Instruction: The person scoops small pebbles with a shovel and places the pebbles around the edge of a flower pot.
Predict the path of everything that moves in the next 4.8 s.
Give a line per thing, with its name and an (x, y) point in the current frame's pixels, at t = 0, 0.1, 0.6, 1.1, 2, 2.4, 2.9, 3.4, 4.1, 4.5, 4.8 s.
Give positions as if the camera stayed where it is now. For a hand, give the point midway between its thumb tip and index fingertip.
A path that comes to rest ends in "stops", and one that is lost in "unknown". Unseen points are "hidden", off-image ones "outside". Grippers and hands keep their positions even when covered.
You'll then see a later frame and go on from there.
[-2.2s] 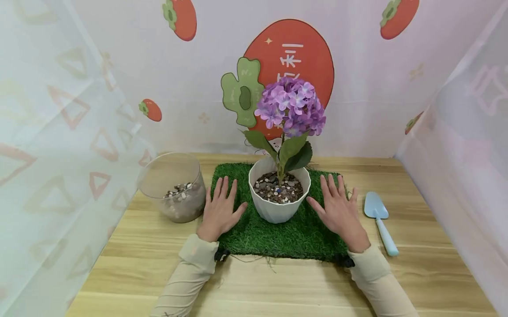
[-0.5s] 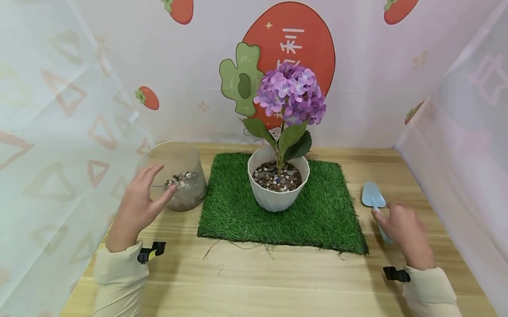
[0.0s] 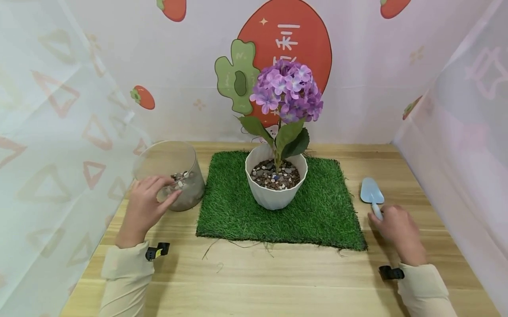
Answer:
translucent plastic pebble container: (171, 175) (172, 175) (173, 175) (172, 175) (175, 180) (183, 181) (202, 194) (221, 207) (228, 216) stops
light blue shovel: (375, 204) (376, 204) (378, 203) (384, 202) (388, 196) (384, 197) (382, 201) (372, 201) (365, 193) (359, 193) (359, 192)
left hand: (172, 190) (172, 190) (173, 187) (172, 186) (167, 176) (173, 183) (191, 204) (210, 227) (220, 251) (209, 237) (192, 200)
right hand: (373, 220) (373, 221) (376, 220) (379, 210) (383, 203) (382, 202) (379, 203) (377, 202) stops

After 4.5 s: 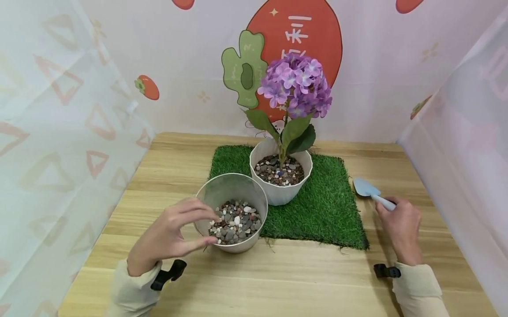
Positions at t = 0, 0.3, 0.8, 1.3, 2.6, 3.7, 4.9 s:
light blue shovel: (375, 195) (373, 194) (375, 191) (374, 176) (335, 160) (259, 185) (246, 210)
left hand: (213, 232) (196, 194) (203, 176) (214, 174) (220, 175) stops
right hand: (379, 201) (378, 200) (381, 194) (381, 180) (348, 165) (265, 187) (244, 206)

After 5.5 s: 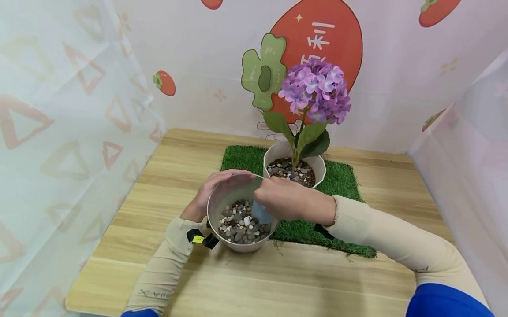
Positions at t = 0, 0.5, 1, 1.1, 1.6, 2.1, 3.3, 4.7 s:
light blue shovel: (261, 210) (254, 217) (252, 219) (250, 218) (251, 218) (253, 216) (269, 206) (313, 175)
scoop of small pebbles: hidden hidden hidden hidden (234, 229) (233, 225) (241, 209) (283, 168)
right hand: (261, 205) (257, 218) (249, 219) (248, 219) (250, 219) (256, 217) (280, 206) (323, 179)

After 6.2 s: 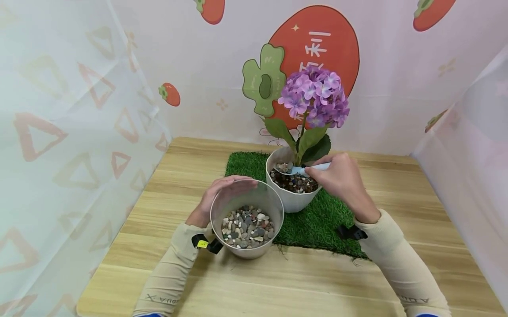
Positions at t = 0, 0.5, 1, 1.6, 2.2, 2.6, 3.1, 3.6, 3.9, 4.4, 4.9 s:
light blue shovel: (304, 171) (305, 170) (309, 172) (307, 173) (306, 173) (305, 172) (300, 172) (277, 195) (261, 199) (252, 195) (253, 207)
right hand: (306, 171) (309, 171) (311, 172) (310, 174) (309, 173) (310, 173) (308, 175) (284, 199) (269, 199) (259, 204) (253, 206)

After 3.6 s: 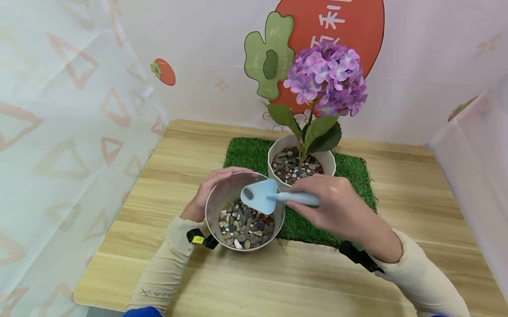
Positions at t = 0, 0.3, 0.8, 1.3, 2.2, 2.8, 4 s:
light blue shovel: (278, 196) (260, 199) (250, 192) (251, 206) (248, 218) (252, 220) (294, 205)
scoop of small pebbles: hidden hidden hidden hidden hidden (229, 226) (260, 198)
right hand: (285, 201) (268, 198) (258, 203) (252, 205) (248, 219) (258, 221) (309, 206)

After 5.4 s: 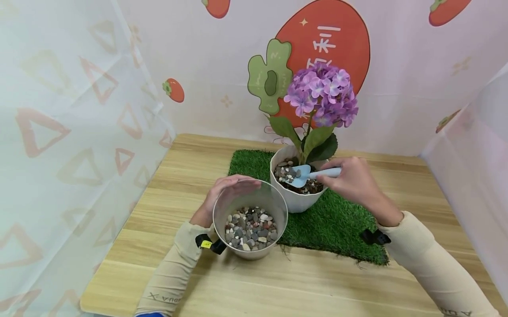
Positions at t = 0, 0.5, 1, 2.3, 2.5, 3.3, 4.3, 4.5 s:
light blue shovel: (311, 175) (314, 172) (317, 176) (282, 198) (274, 202) (252, 206) (253, 226) (254, 225)
right hand: (316, 176) (319, 173) (321, 176) (289, 202) (278, 208) (257, 206) (253, 227) (256, 227)

